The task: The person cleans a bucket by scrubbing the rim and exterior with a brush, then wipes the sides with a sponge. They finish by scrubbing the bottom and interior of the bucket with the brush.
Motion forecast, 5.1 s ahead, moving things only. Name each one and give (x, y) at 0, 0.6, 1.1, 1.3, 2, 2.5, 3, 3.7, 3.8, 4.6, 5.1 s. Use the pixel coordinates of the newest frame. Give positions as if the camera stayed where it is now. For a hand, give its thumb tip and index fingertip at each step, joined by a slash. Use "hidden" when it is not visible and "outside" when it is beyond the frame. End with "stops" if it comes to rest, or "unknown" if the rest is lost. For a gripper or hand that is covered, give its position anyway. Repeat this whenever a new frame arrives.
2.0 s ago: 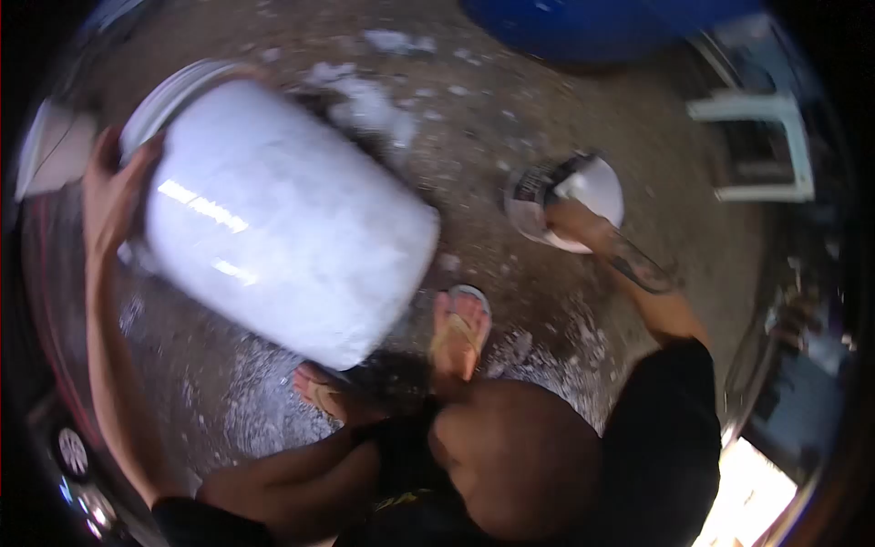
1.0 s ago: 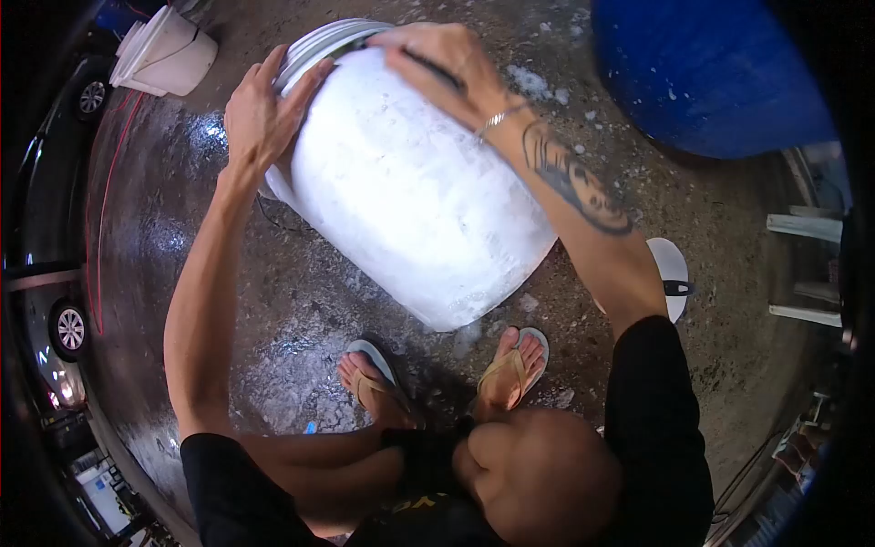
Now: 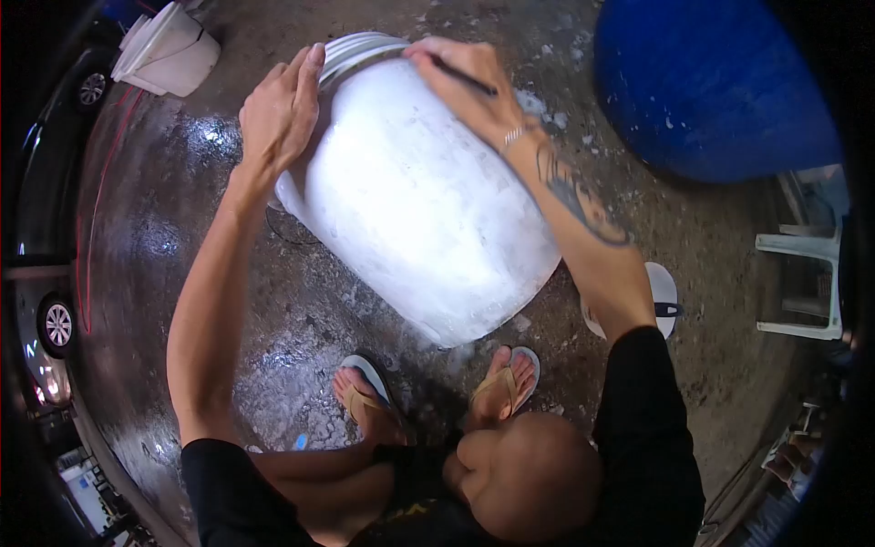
large white plastic bucket: (413, 191) (414, 198) (398, 220) (401, 219) (347, 88) (418, 162) (409, 181) (399, 191) (399, 193) (391, 192) (386, 193)
thin black detailing brush with blue collar: (451, 70) (446, 85) (464, 136) (429, 108) (566, 113) (625, 211) (625, 328) (639, 182) (562, 141) (380, 87) (366, 125)
left hand: (318, 51)/(314, 50) (296, 65)/(295, 77) (312, 70)/(278, 95) (326, 80)/(277, 97) (211, 69)/(168, 86) (300, 183)/(270, 180) (279, 94)/(268, 85) (265, 102)/(259, 106) (263, 105)/(258, 109) (259, 104)/(262, 103) (240, 81)/(275, 86)
right hand: (414, 59)/(406, 57) (421, 72)/(414, 64) (408, 112)/(398, 104) (392, 83)/(371, 87) (550, 74)/(528, 66) (610, 175)/(582, 167) (617, 328)/(612, 323) (616, 163)/(578, 157) (527, 129)/(490, 128) (341, 80)/(336, 88) (317, 115)/(319, 107)

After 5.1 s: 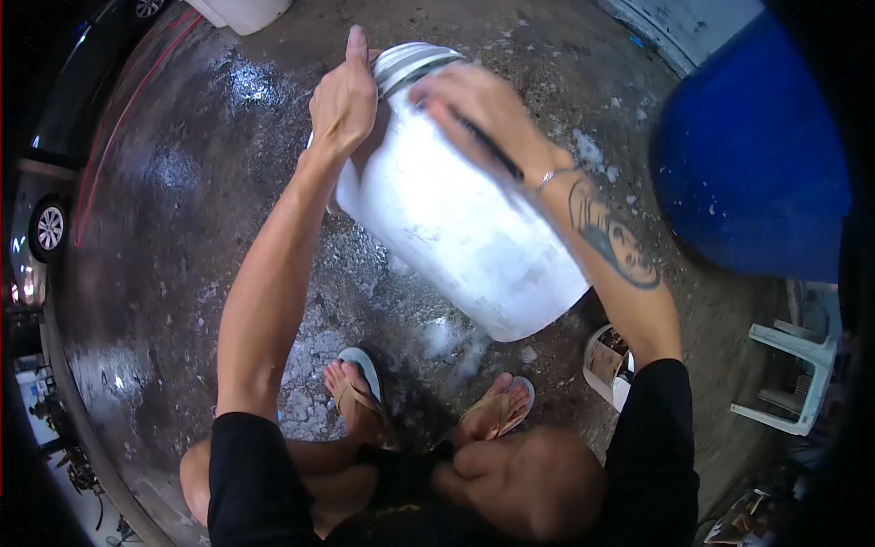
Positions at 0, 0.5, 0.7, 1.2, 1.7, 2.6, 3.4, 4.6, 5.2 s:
large white plastic bucket: (458, 202) (464, 194) (464, 191) (475, 185) (480, 181) (469, 185) (465, 197) (459, 206) (457, 208)
thin black detailing brush with blue collar: (472, 131) (470, 120) (483, 92) (456, 123) (498, 76) (520, 52) (496, 45) (498, 72) (449, 109)
left hand: (351, 34)/(373, 54) (387, 27)/(389, 39) (365, 18)/(398, 38) (361, 15)/(395, 36) (370, 22)/(400, 35) (339, 59)/(369, 58) (327, 79)/(353, 74) (332, 151)/(308, 115) (322, 121)/(323, 98)
right hand: (426, 103)/(428, 95) (437, 86)/(440, 74) (458, 72)/(461, 65) (423, 88)/(424, 75) (465, 65)/(463, 61) (485, 49)/(463, 55) (461, 42)/(445, 53) (465, 64)/(457, 74) (401, 100)/(393, 105)

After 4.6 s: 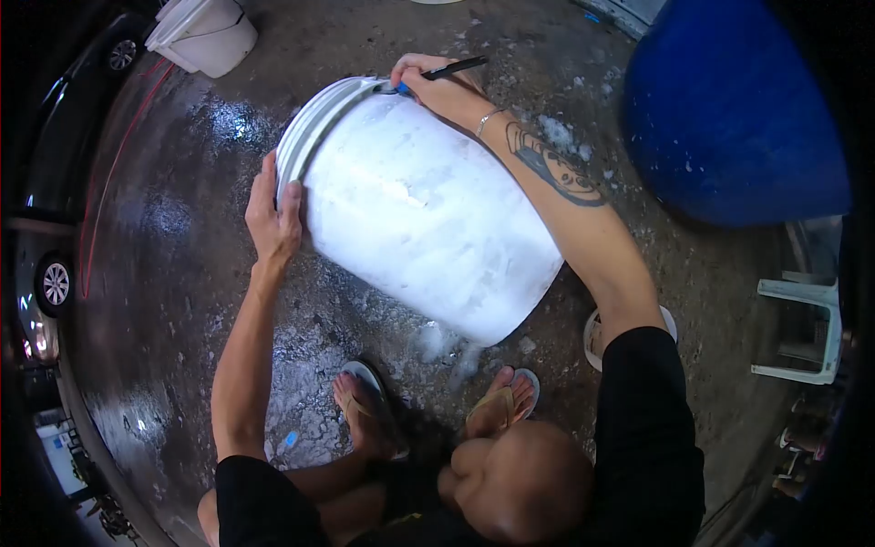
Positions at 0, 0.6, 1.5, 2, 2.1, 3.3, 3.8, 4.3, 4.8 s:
large white plastic bucket: (421, 208) (420, 210) (441, 176) (465, 157) (465, 166) (444, 155) (429, 153) (423, 143) (430, 168)
thin black detailing brush with blue collar: (435, 74) (390, 119) (507, 232) (471, 250) (576, 321) (610, 324) stops
black scrub brush: (644, 377) (644, 377) (644, 377) (644, 377) (644, 377) (687, 330) (447, 143) (592, 153) (444, 135)
left hand: (294, 177)/(271, 148) (280, 152)/(282, 131) (355, 107)/(325, 83) (377, 95)/(342, 84) (366, 102)/(332, 94) (395, 173)/(385, 168) (392, 181)/(389, 174) (385, 157)/(379, 149) (414, 272)/(408, 255)
right hand: (402, 73)/(398, 85) (342, 121)/(339, 126) (469, 205)/(462, 204) (443, 227)/(446, 229) (545, 282)/(541, 279) (682, 358)/(698, 307) (462, 175)/(515, 129) (578, 163)/(622, 152) (471, 172)/(524, 129)

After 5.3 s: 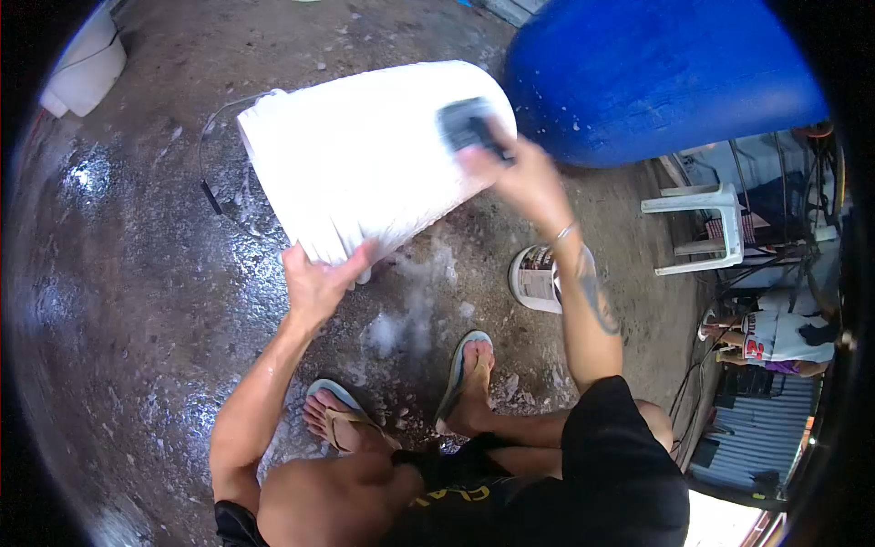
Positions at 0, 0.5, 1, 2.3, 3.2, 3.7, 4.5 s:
large white plastic bucket: (369, 161) (379, 162) (381, 155) (385, 175) (369, 185) (421, 206) (440, 129)
black scrub brush: (473, 129) (542, 121) (422, 215) (496, 86) (476, 121) (475, 121) hidden
left hand: (369, 240)/(357, 228) (380, 272)/(373, 258) (402, 269)/(390, 264) (367, 177)/(342, 162) (355, 177)/(336, 144) (446, 345)/(459, 270) (363, 113)/(391, 110)
right hand: (463, 154)/(493, 124) (530, 131)/(553, 124) (440, 238)/(457, 180) (488, 109)/(515, 83) (471, 148)/(498, 106) (477, 147)/(486, 112) (571, 280)/(569, 276)

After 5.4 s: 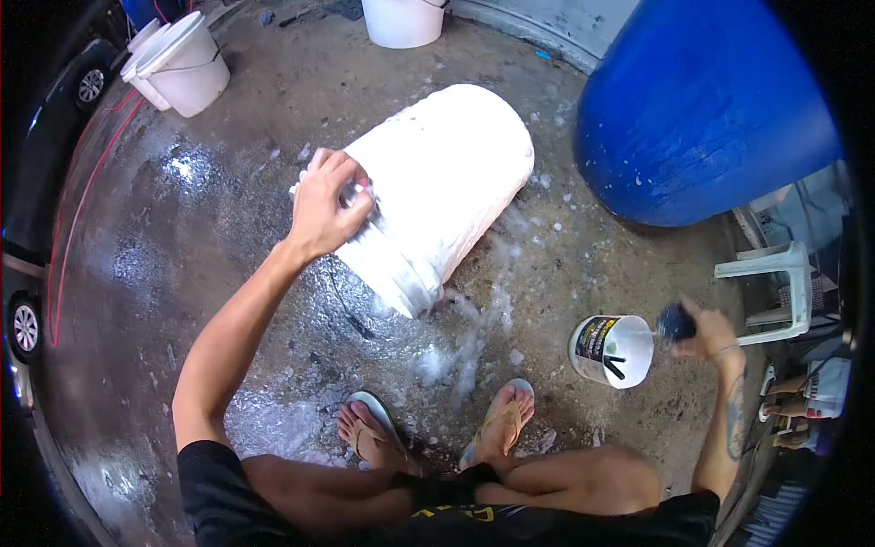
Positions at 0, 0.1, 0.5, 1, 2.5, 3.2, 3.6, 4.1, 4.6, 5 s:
large white plastic bucket: (417, 191) (412, 195) (417, 185) (430, 195) (447, 206) (437, 215) (438, 217) (443, 221) (461, 235) (452, 238)
black scrub brush: (675, 323) (655, 268) (412, 204) (509, 119) (548, 125) (545, 130) (540, 136) (448, 224) (494, 157) (479, 176)
left hand: (367, 194)/(357, 180) (355, 187)/(349, 176) (343, 179)/(341, 172) (390, 230)/(394, 218) (418, 261)/(422, 248) (447, 289)/(447, 273) (474, 310)/(468, 293) (489, 341)/(494, 317) (505, 359)/(505, 339) (504, 360)/(505, 339)
right hand: (682, 345)/(679, 300) (651, 308)/(656, 223) (410, 233)/(433, 159) (487, 130)/(519, 109) (535, 132)/(562, 124) (522, 150)/(549, 124) (527, 153)/(549, 128) (447, 262)/(454, 192) (492, 177)/(509, 142) (483, 185)/(495, 141)

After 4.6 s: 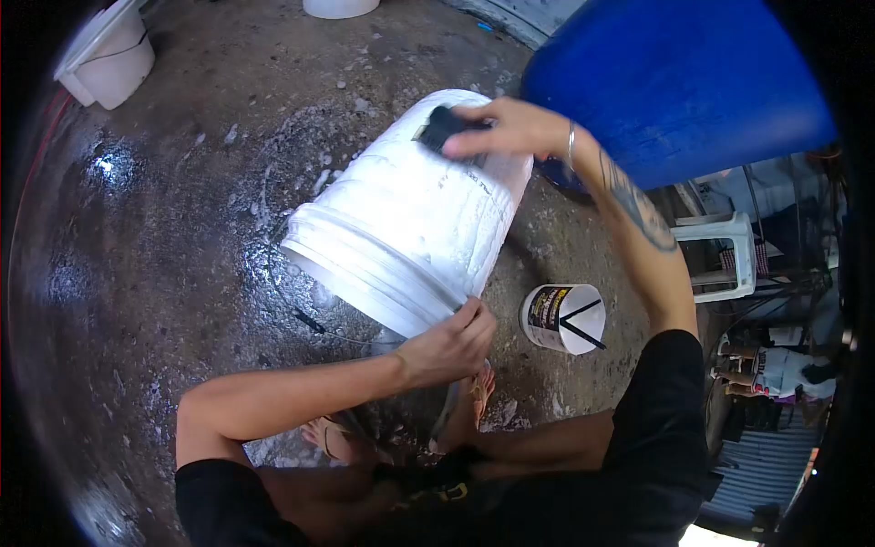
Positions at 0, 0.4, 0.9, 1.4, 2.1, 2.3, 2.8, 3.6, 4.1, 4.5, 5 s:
large white plastic bucket: (413, 216) (403, 219) (391, 218) (362, 177) (381, 188) (408, 185) (419, 188) (414, 200) (425, 200) (400, 207) (392, 206)
black scrub brush: (450, 131) (435, 153) (457, 117) (403, 208) (396, 118) (375, 175) (517, 169) (605, 300) (559, 307) (574, 304) (600, 298)
left hand: (471, 342)/(469, 322) (470, 343)/(469, 321) (468, 329)/(459, 314) (337, 229)/(343, 204) (357, 245)/(357, 215) (385, 265)/(385, 234) (398, 273)/(401, 244) (305, 233)/(299, 176) (336, 186)/(338, 173) (322, 252)/(334, 208) (305, 219)/(305, 177)
right hand: (451, 154)/(462, 115) (443, 163)/(449, 114) (448, 136)/(468, 101) (404, 229)/(421, 158) (391, 148)/(407, 108) (380, 208)/(382, 132) (506, 181)/(530, 154) (611, 308)/(606, 285) (549, 310)/(557, 326) (552, 302)/(558, 302) (599, 316)/(605, 284)

